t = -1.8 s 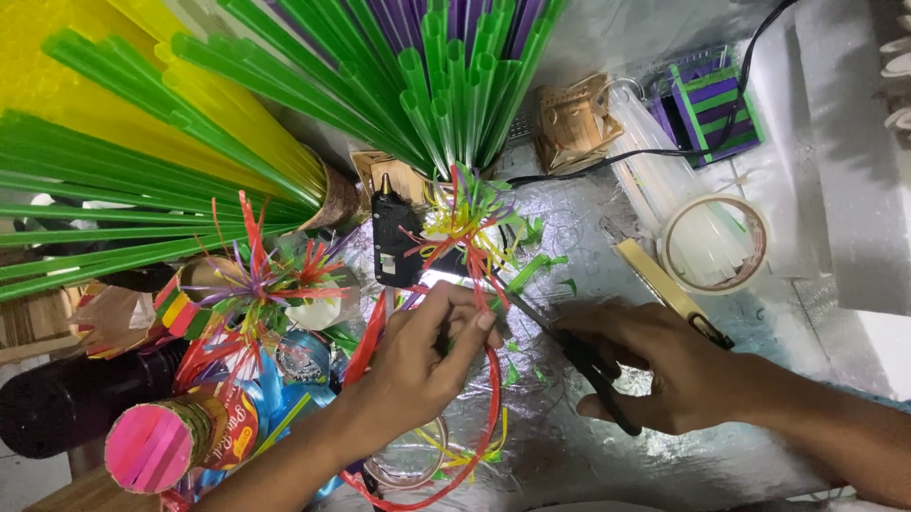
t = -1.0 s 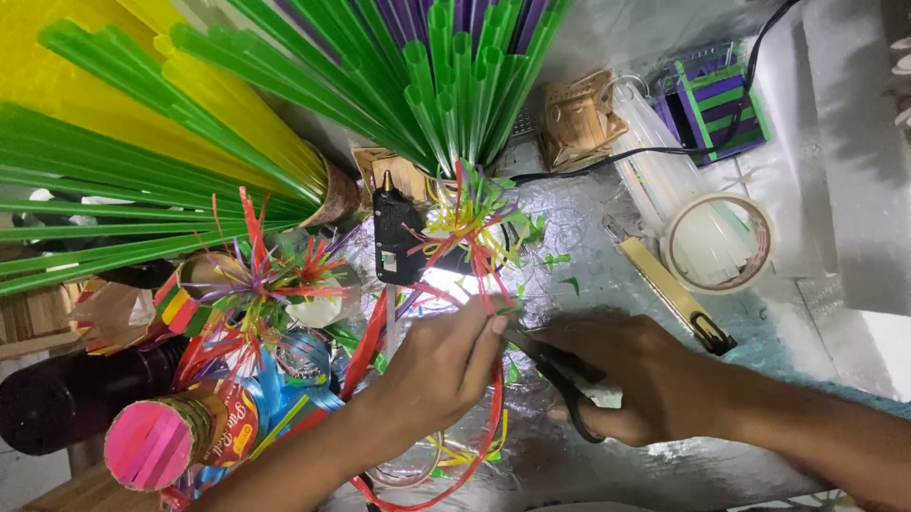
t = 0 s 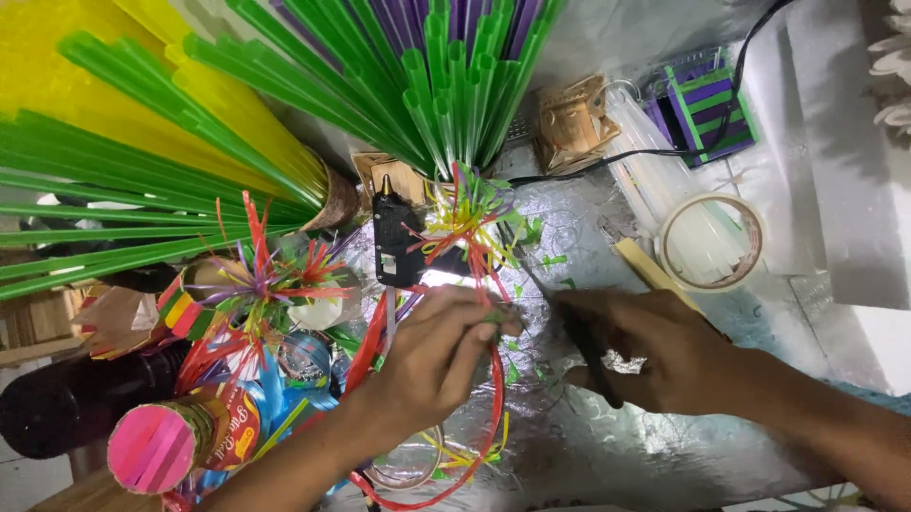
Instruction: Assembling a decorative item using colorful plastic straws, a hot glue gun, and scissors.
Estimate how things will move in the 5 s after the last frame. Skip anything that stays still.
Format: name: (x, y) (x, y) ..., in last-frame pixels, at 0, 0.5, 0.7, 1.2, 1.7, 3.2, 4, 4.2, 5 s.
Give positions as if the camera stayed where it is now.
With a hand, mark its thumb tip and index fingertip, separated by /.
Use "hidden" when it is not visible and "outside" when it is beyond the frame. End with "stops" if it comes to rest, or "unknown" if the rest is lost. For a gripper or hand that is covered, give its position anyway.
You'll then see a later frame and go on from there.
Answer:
black-handled scissors: (572, 321) (566, 333) (566, 319) (563, 331) (569, 352) (567, 362) stops
short green straw piece: (495, 317) (478, 307) (486, 322) (481, 321) (452, 262) (465, 267) (464, 269) (464, 269) (472, 280)
left hand: (487, 324)/(507, 314) (492, 321)/(502, 325) (494, 333)/(507, 338) (484, 327)/(512, 316) (458, 278)/(477, 286) (472, 280)/(488, 280) (469, 279)/(483, 286) (471, 279)/(483, 284) (484, 296)/(491, 297)
right hand: (569, 381)/(554, 295) (568, 387)/(552, 308) (567, 376)/(550, 296) (568, 390)/(553, 308) (582, 424)/(551, 325) (591, 423)/(544, 342) (585, 420)/(538, 346) stops

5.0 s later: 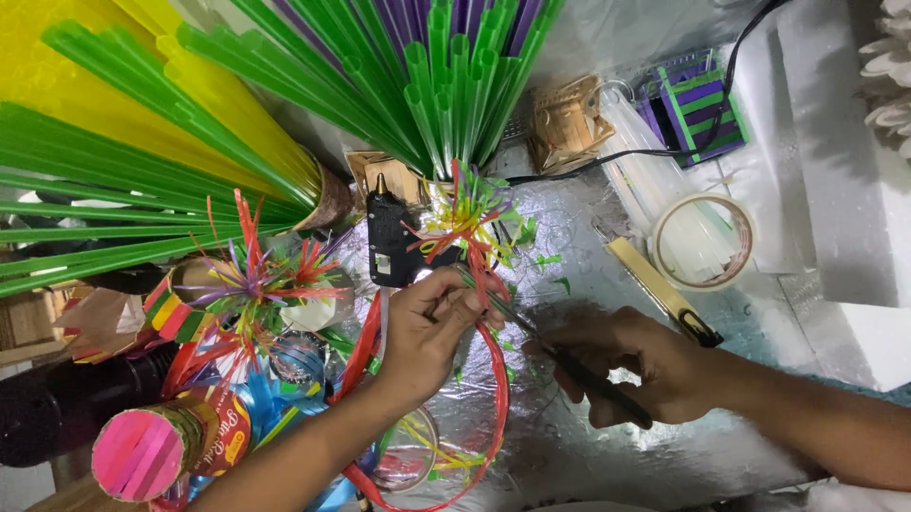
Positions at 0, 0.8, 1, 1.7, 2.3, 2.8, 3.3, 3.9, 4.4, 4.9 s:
black-handled scissors: (564, 363) (561, 362) (561, 362) (566, 332) (613, 345) (650, 379) (648, 391) (632, 394) (648, 395) (658, 394)
short green straw piece: (467, 282) (481, 299) (481, 299) (468, 284) (551, 352) (547, 350) (541, 332) (529, 341) (536, 344) (542, 344)
left hand: (479, 297)/(486, 299) (494, 308)/(494, 314) (493, 309)/(493, 314) (479, 297)/(487, 293) (534, 359)/(547, 344) (537, 351)/(534, 352) (536, 349)/(532, 332) (530, 351)/(514, 350) (530, 359)/(530, 349) (537, 358)/(535, 344)
right hand: (581, 423)/(532, 350) (581, 427)/(531, 348) (580, 425)/(532, 346) (574, 400)/(549, 305) (561, 367)/(551, 336) (561, 358)/(552, 342) (550, 352)/(544, 325) (536, 348)/(542, 337) (545, 353)/(544, 332) (552, 352)/(545, 343)

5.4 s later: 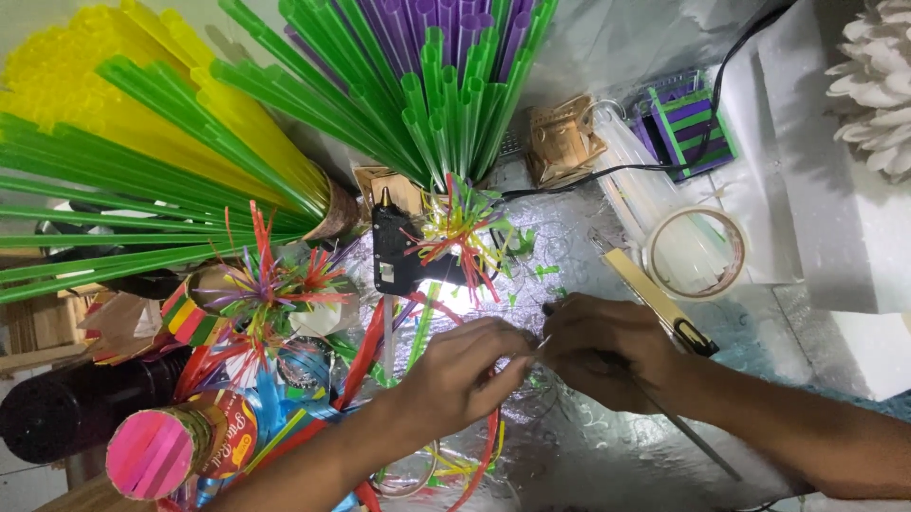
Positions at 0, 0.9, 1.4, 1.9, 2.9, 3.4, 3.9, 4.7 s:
black-handled scissors: (652, 398) (640, 378) (586, 341) (566, 344) (564, 332) (565, 337) stops
short green straw piece: (538, 348) (511, 306) (506, 315) (521, 338) (520, 320) (520, 324) stops
left hand: (531, 360)/(529, 351) (495, 323)/(499, 311) (494, 323)/(502, 308) (501, 342)/(515, 325) (502, 321)/(503, 310) (502, 326)/(506, 313) (500, 326)/(504, 319) (508, 332)/(501, 352)
right hand: (549, 363)/(545, 355) (571, 316)/(543, 302) (572, 353)/(537, 306) (545, 351)/(522, 324) (544, 328)/(524, 315) (549, 329)/(524, 318) (558, 337)/(517, 317) (549, 342)/(506, 310)

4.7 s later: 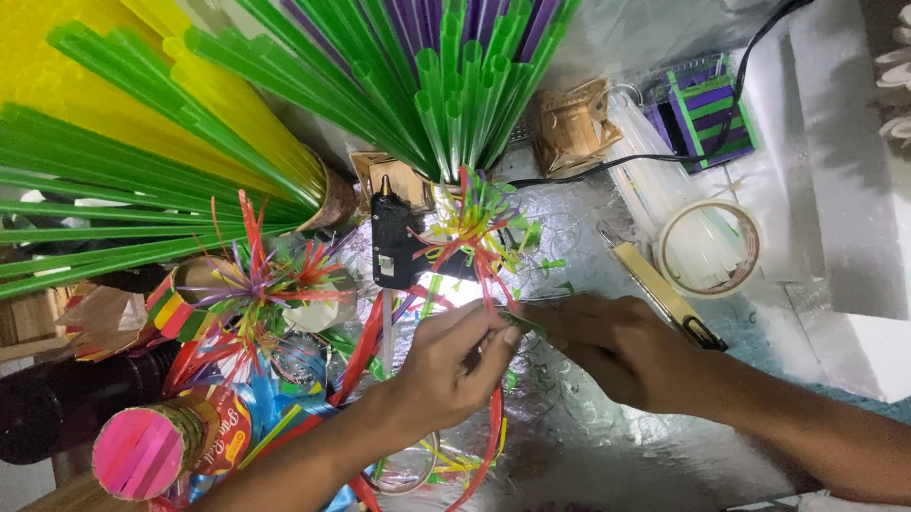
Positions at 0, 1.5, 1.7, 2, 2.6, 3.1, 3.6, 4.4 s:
black-handled scissors: (576, 343) (580, 360) (578, 366) (578, 378) (578, 349) (575, 360) stops
short green straw piece: (521, 324) (525, 344) (526, 355) (525, 369) (516, 343) (523, 346) stops
left hand: (515, 332)/(507, 352) (517, 352)/(523, 373) (514, 356)/(503, 363) (509, 353)/(520, 366) (517, 352)/(490, 382) (516, 348)/(516, 358) (519, 345)/(510, 378) (515, 349)/(509, 375)
right hand: (557, 342)/(513, 308) (563, 355)/(521, 326) (562, 370)/(516, 335) (564, 377)/(520, 354) (572, 357)/(524, 331) (557, 360)/(516, 323) (556, 344)/(521, 318) (558, 350)/(523, 325)

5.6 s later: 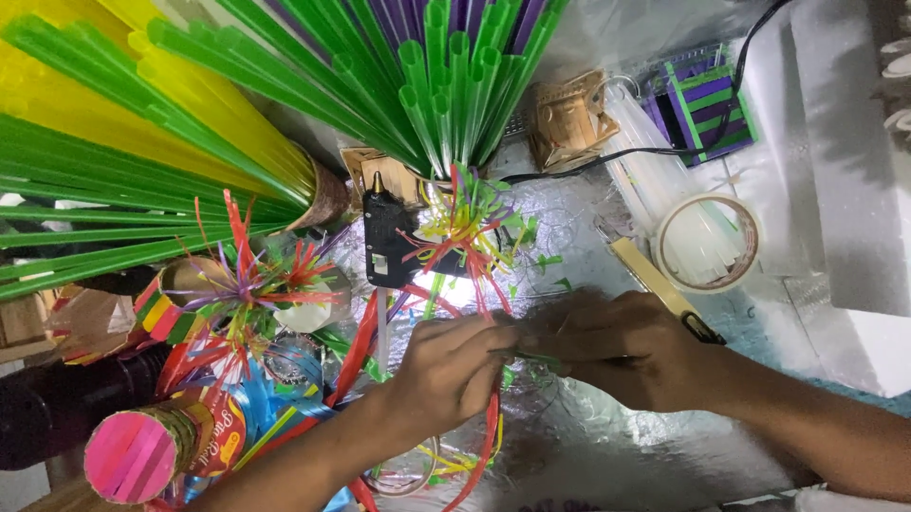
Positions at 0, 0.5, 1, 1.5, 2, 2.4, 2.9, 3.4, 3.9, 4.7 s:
black-handled scissors: (576, 361) (578, 351) (575, 344) (572, 336) (574, 339) (574, 345) (574, 340) (580, 334) (574, 345) (575, 334)
short green straw piece: (527, 357) (521, 338) (535, 340) (517, 333) (519, 326) (533, 339) (518, 334) (519, 318) (517, 334) (541, 327)
left hand: (499, 341)/(521, 340) (516, 347)/(500, 375) (496, 336)/(525, 324) (513, 345)/(502, 369) (515, 339)/(503, 364) (505, 339)/(528, 322) (515, 344)/(489, 372) (508, 332)/(509, 338) (511, 342)/(528, 336) (508, 339)/(511, 353)
right hand: (554, 365)/(521, 338) (555, 334)/(525, 322) (551, 357)/(517, 318) (557, 346)/(523, 331) (554, 334)/(530, 318) (551, 359)/(511, 320) (558, 337)/(524, 324) (562, 343)/(532, 298) (553, 354)/(518, 326) (560, 353)/(526, 301)

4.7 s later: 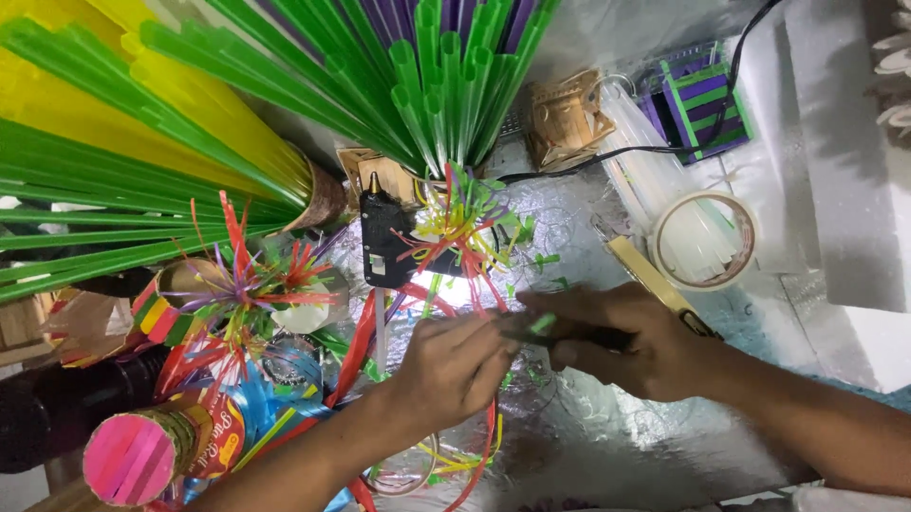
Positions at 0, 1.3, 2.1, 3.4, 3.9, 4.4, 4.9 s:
black-handled scissors: (572, 333) (575, 339) (599, 307) (599, 340) (592, 352) (579, 330) (588, 337)
short green straw piece: (538, 326) (538, 337) (523, 330) (523, 333) (528, 349) (526, 328) (528, 336)
left hand: (506, 338)/(509, 353) (501, 341)/(522, 331) (504, 349)/(512, 364) (512, 343)/(509, 359) (512, 344)/(532, 340) (520, 347)/(509, 364) (522, 350)/(500, 378)
right hand: (557, 352)/(523, 300) (557, 360)/(520, 303) (576, 314)/(544, 274) (556, 339)/(534, 302) (550, 356)/(529, 335) (550, 331)/(535, 305) (550, 335)/(535, 308)

